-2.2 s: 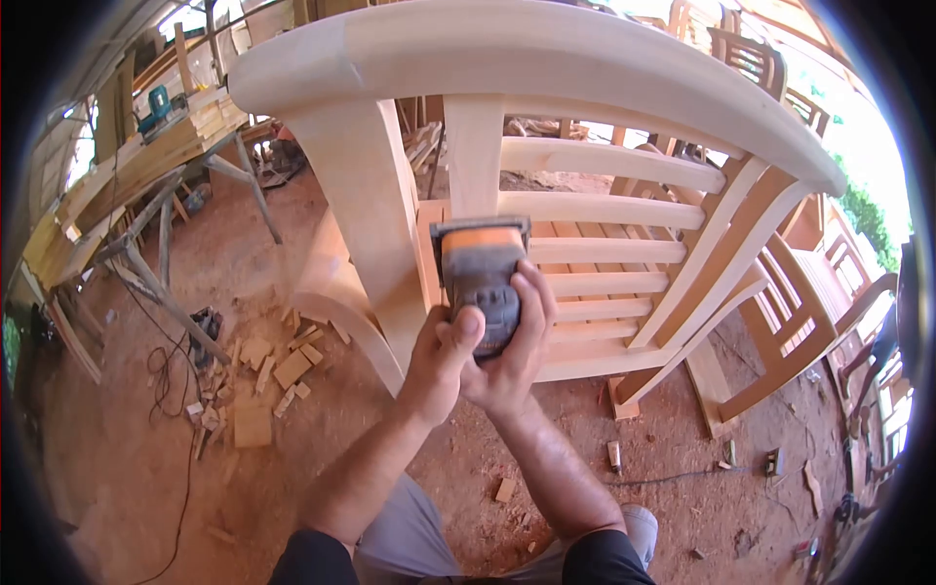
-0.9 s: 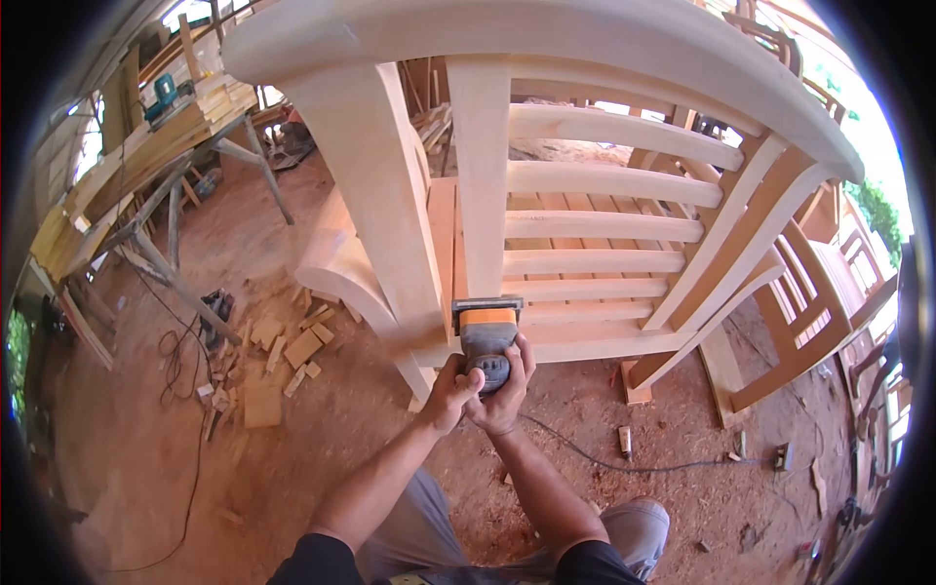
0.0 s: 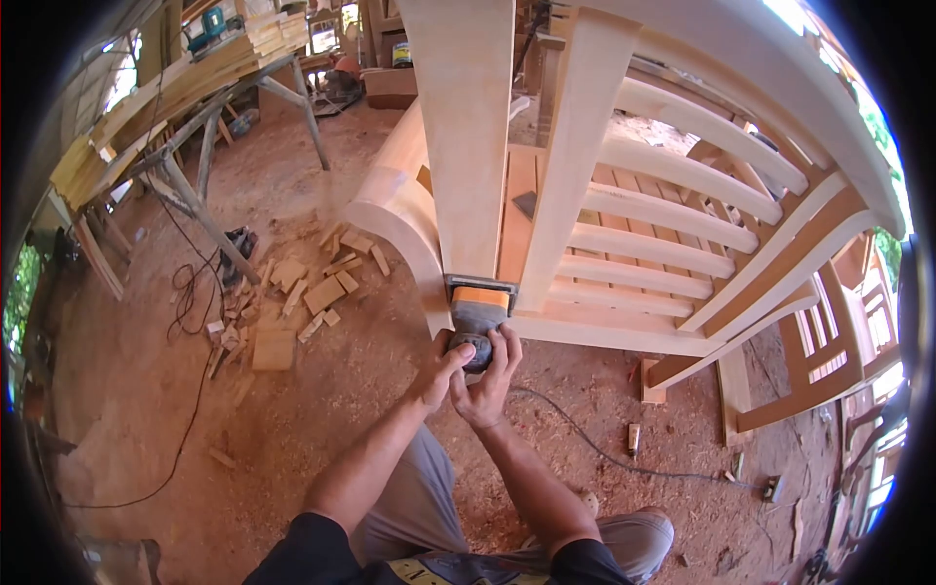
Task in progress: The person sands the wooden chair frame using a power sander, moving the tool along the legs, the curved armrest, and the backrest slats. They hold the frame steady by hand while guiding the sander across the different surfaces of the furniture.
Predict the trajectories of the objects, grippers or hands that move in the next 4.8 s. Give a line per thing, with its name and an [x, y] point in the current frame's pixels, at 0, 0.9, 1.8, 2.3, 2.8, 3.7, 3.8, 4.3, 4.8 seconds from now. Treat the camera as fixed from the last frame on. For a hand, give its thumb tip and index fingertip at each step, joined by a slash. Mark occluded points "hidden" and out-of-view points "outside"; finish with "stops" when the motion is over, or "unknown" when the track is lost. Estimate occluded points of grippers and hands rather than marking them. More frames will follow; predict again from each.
orange and gray corded power sander: [477, 322] [477, 260] [472, 305] [473, 280] [471, 319] [470, 212] [467, 211] [459, 183] [460, 189]
left hand: [467, 347]/[468, 337] [483, 299]/[466, 292] [473, 338]/[464, 328] [473, 316]/[461, 308] [472, 350]/[465, 336] [462, 242]/[467, 245] [458, 243]/[470, 240] [448, 208]/[458, 222] [458, 219]/[457, 231]
right hand: [457, 364]/[496, 330] [450, 315]/[507, 270] [447, 352]/[491, 310] [449, 332]/[495, 284] [453, 363]/[487, 324] [433, 275]/[494, 200] [432, 275]/[492, 200] [425, 250]/[487, 168] [426, 256]/[490, 174]

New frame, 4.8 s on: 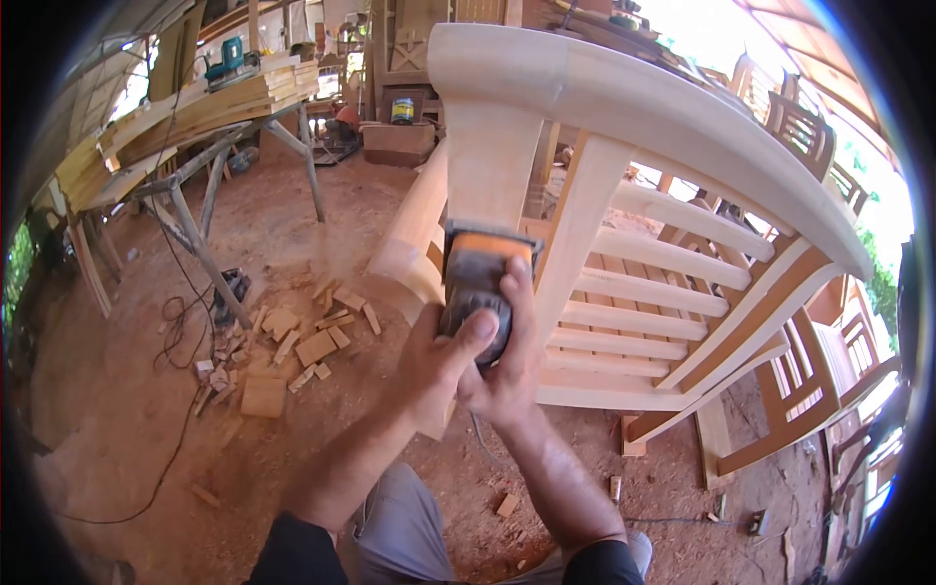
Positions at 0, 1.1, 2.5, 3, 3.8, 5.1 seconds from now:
orange and gray corded power sander: [483, 285] [481, 279] [478, 205] [481, 197] [478, 260] [470, 258]
left hand: [484, 314]/[472, 315] [478, 306]/[477, 297] [475, 244]/[471, 237] [486, 245]/[476, 232] [479, 289]/[480, 279] [474, 291]/[477, 279]
right hand: [453, 341]/[511, 277] [450, 334]/[507, 266] [440, 274]/[511, 187] [446, 268]/[519, 180] [448, 317]/[510, 247] [437, 312]/[502, 242]

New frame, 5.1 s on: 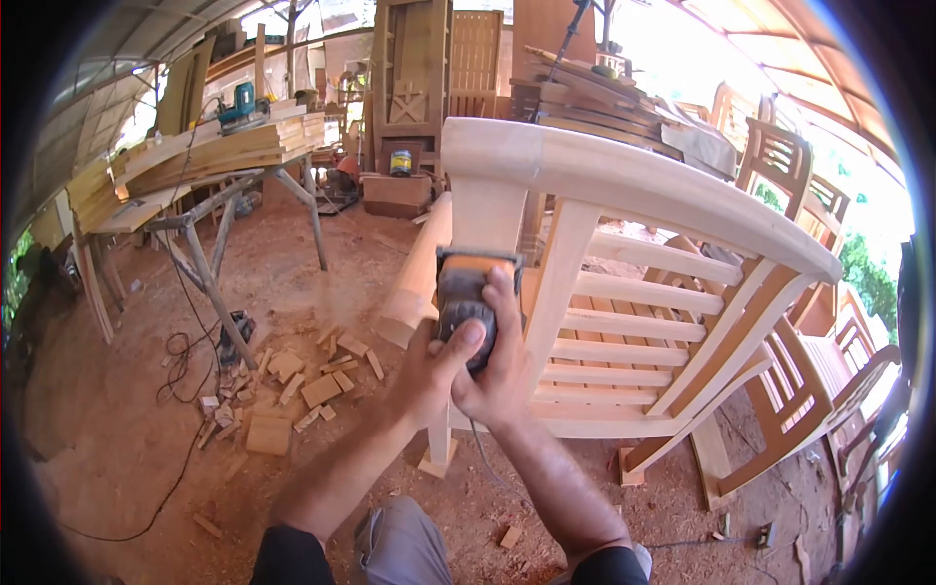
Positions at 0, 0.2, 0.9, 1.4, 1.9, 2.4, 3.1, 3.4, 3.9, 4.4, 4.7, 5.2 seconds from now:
orange and gray corded power sander: [472, 300] [478, 260] [482, 301] [490, 279] [491, 271] [484, 303] [480, 320] [478, 355] [474, 369] [474, 373] [479, 331] [475, 376]
left hand: [476, 324]/[478, 318] [478, 292]/[471, 286] [489, 332]/[483, 323] [493, 313]/[484, 307] [492, 307]/[486, 298] [487, 333]/[480, 322] [479, 349]/[475, 345] [479, 390]/[467, 379] [474, 405]/[463, 396] [476, 407]/[464, 398] [481, 363]/[472, 357] [477, 412]/[466, 402]
right hand: [447, 343]/[497, 286] [446, 312]/[506, 244] [452, 349]/[506, 290] [462, 328]/[518, 266] [462, 322]/[514, 257] [453, 345]/[508, 289] [449, 364]/[501, 311] [450, 398]/[494, 353] [448, 411]/[487, 368] [447, 413]/[486, 369] [451, 375]/[498, 323] [456, 417]/[491, 376]

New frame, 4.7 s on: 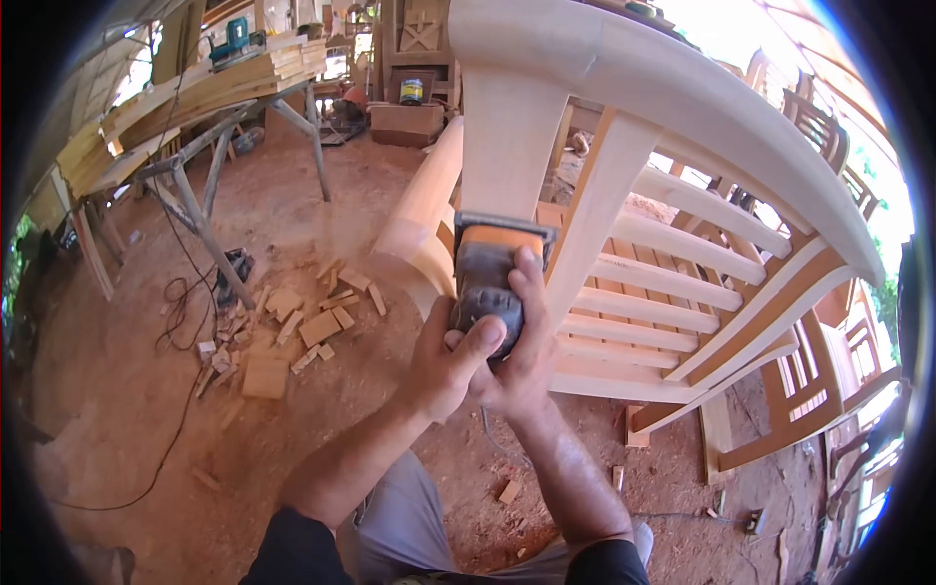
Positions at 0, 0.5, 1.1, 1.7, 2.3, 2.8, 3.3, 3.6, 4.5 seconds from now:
orange and gray corded power sander: [494, 278] [485, 329] [476, 348] [472, 365] [473, 368] [485, 247] [480, 358] [480, 406] [475, 389]
left hand: [496, 322]/[483, 308] [485, 374]/[473, 356] [478, 393]/[470, 378] [477, 407]/[469, 384] [476, 405]/[468, 388] [482, 281]/[488, 274] [473, 382]/[472, 376] [472, 419]/[476, 412] [479, 408]/[467, 396]
right hand: [455, 333]/[520, 269] [460, 377]/[505, 331] [450, 396]/[494, 356] [450, 412]/[490, 371] [451, 411]/[488, 371] [439, 307]/[518, 218] [458, 399]/[494, 360] [461, 436]/[491, 404] [462, 425]/[480, 395]

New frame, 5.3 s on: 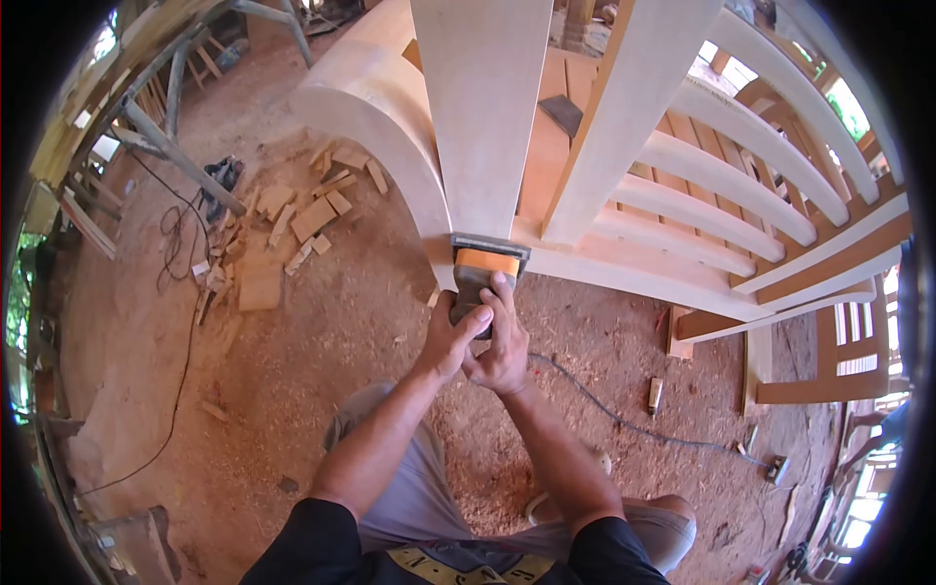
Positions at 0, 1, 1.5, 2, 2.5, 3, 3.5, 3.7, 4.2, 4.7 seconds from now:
orange and gray corded power sander: [483, 279] [508, 287] [507, 283] [493, 278] [507, 286] [578, 294] [509, 292] [485, 286] [541, 310] [527, 319]
left hand: [485, 311]/[474, 289] [519, 318]/[499, 299] [514, 315]/[496, 294] [502, 312]/[483, 292] [513, 314]/[498, 295] [591, 326]/[567, 308] [515, 319]/[503, 301] [487, 313]/[481, 294] [547, 327]/[538, 323] [535, 329]/[538, 337]
right hand: [464, 332]/[487, 290] [486, 341]/[521, 298] [486, 339]/[514, 294] [472, 337]/[502, 289] [487, 337]/[514, 292] [557, 341]/[599, 301] [490, 341]/[523, 297] [468, 336]/[496, 290] [516, 351]/[574, 321] [514, 350]/[555, 316]

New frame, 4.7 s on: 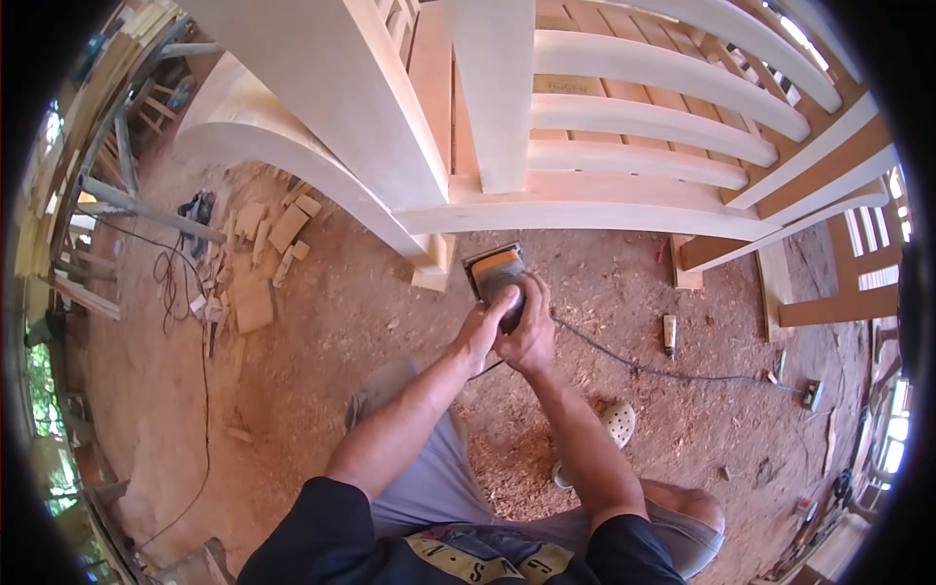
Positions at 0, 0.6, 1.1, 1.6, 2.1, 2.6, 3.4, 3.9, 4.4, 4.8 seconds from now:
orange and gray corded power sander: [499, 281] [534, 291] [460, 249] [451, 242] [447, 245] [446, 245] [451, 240] [446, 246] [443, 244] [455, 244]
left hand: [509, 289]/[519, 296] [125, 101]/[133, 85] [192, 70]/[190, 60] [197, 63]/[196, 52] [201, 61]/[198, 51] [192, 70]/[192, 56] [188, 85]/[188, 68] [181, 82]/[182, 69] [176, 90]/[180, 74] [182, 83]/[181, 72]
right hand: [492, 316]/[527, 272] [552, 295]/[560, 277] [483, 239]/[484, 224] [492, 210]/[467, 214] [485, 213]/[469, 213] [480, 214]/[469, 212] [485, 210]/[469, 220] [474, 218]/[470, 216] [471, 214]/[464, 220] [480, 216]/[476, 215]

